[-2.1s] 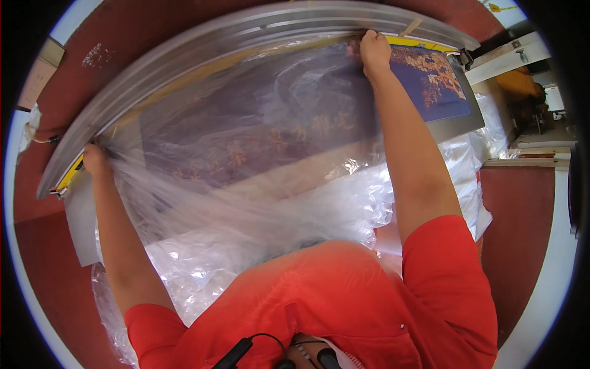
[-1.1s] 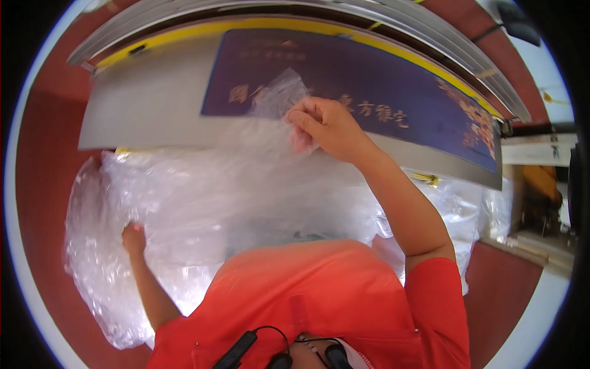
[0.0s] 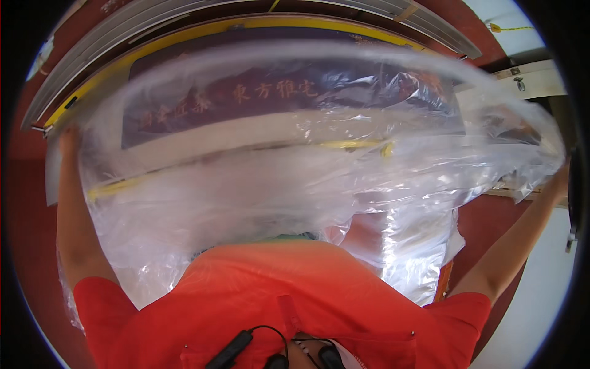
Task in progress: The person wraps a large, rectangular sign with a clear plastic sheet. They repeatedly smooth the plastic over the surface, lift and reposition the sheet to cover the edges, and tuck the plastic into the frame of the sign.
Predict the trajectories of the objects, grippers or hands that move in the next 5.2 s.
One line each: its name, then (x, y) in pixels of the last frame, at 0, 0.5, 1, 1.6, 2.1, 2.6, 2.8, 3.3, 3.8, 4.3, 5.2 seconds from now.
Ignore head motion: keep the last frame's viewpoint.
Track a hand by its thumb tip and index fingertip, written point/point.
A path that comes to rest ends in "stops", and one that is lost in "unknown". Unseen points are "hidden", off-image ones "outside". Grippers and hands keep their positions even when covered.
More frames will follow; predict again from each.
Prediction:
clear plastic sheet: (295, 152) (268, 128) (332, 116) (294, 154) (329, 150) (358, 185) (320, 165) (324, 125) (180, 157) (196, 154) (202, 155)
left hand: (71, 126)/(71, 131) (85, 129)/(79, 117) (79, 133)/(74, 123) unknown
right hand: (555, 159)/(555, 158) (444, 131)/(453, 124) (472, 127)/(469, 127) (383, 178)/(391, 174) (387, 204)/(386, 205) (380, 259)/(376, 238) (407, 231)/(403, 232) (415, 194)/(417, 177) (348, 84)/(353, 59) (397, 80)/(402, 63) (410, 77)/(417, 64)

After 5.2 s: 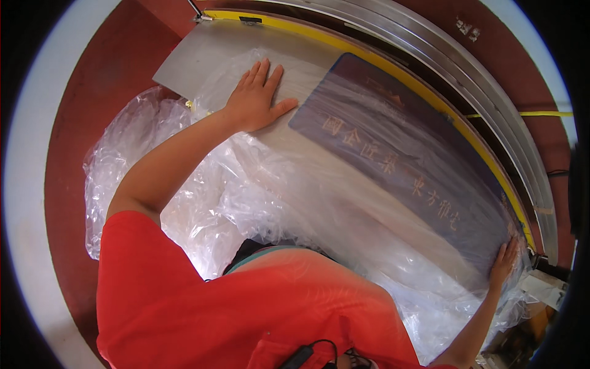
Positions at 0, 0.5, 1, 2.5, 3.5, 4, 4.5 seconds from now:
clear plastic sheet: (341, 184) (344, 182) (348, 192) (386, 182) (391, 174) (371, 182) (409, 223)
left hand: (289, 101)/(277, 67) (263, 54)/(251, 52) (203, 55)/(201, 51) (220, 22)/(218, 24) (256, 14)/(262, 19) (256, 21)/(259, 18) (303, 86)/(292, 88)
right hand: (507, 247)/(518, 240) (506, 244)/(515, 235) (461, 238)/(477, 217) (508, 204)/(504, 209) (518, 197)/(512, 199) (473, 164)/(467, 166) (469, 219)/(488, 208)

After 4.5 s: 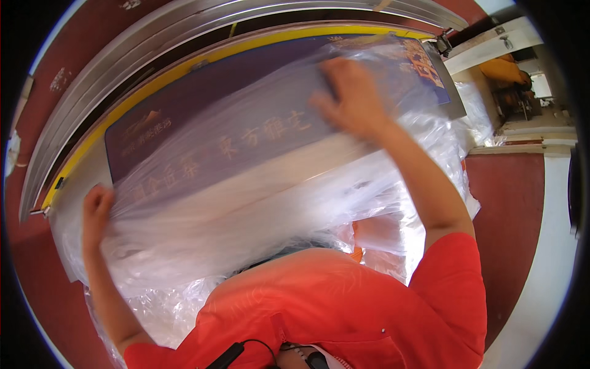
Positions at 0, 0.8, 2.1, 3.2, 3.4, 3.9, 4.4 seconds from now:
clear plastic sheet: (267, 175) (226, 207) (218, 161) (181, 221) (192, 267) (244, 186) (247, 203)
left hand: (110, 193)/(107, 205) (74, 264)/(77, 265) (61, 172)/(65, 178) (60, 258)/(64, 263) (26, 246)/(30, 239) (109, 44)/(109, 26) (179, 144)/(161, 123)
right hand: (318, 99)/(327, 67) (337, 58)/(350, 55) (354, 22)/(349, 29) (291, 255)/(290, 246) (464, 124)/(457, 118) (420, 114)/(423, 88) (338, 189)/(292, 221)

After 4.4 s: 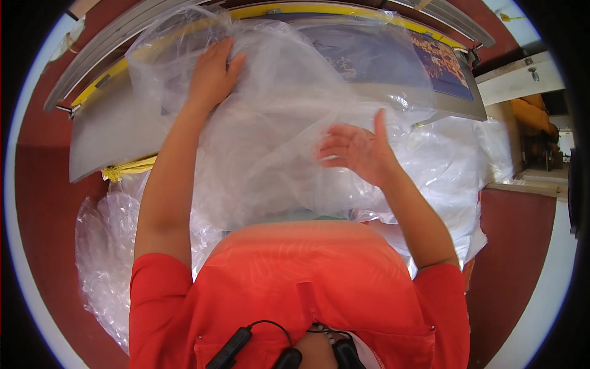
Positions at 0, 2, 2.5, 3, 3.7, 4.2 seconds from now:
clear plastic sheet: (281, 129) (250, 178) (366, 120) (311, 116) (232, 150) (223, 150)
right hand: (371, 109)/(325, 131) (395, 215)/(398, 201) (537, 118)/(555, 100) (444, 74)/(450, 65) (349, 71)/(345, 76) (386, 119)/(387, 105)

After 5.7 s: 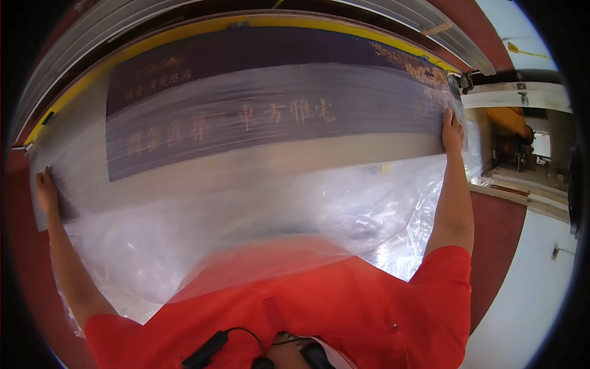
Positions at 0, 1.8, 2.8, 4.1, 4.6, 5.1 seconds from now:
clear plastic sheet: (263, 175) (227, 129) (249, 149) (300, 137) (207, 175) (162, 181)
left hand: (45, 171)/(45, 178) (36, 128)/(40, 134) (82, 92)/(85, 91) (44, 131)/(43, 136) (42, 172)/(40, 176) (43, 170)/(42, 173)
right hand: (444, 111)/(451, 107) (410, 39)/(411, 48) (329, 46)/(326, 47) (497, 131)/(517, 109) (437, 89)/(438, 77) (131, 291)/(97, 262)

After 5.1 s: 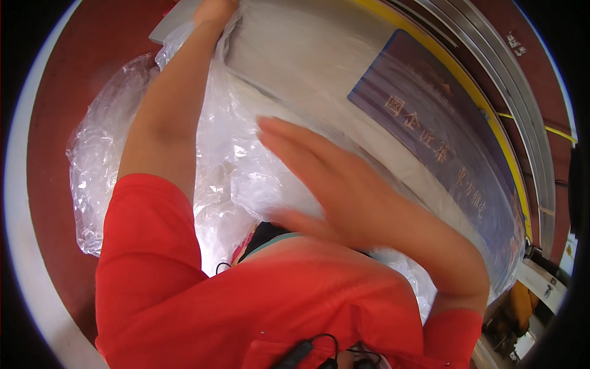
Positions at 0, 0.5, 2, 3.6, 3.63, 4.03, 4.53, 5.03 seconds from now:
clear plastic sheet: (323, 129) (357, 167) (405, 207) (411, 166) (410, 166) (417, 172) (429, 196) (437, 219)
left hand: outside outside outside/(199, 1) outside outside outside (403, 27)/(390, 26) (427, 81)/(422, 82)
right hand: (291, 197)/(287, 132) (481, 259)/(469, 242) (504, 219)/(515, 214) (525, 215)/(519, 214) (524, 215)/(519, 214) (524, 207)/(519, 207) (508, 192)/(504, 190) (484, 194)/(486, 196)

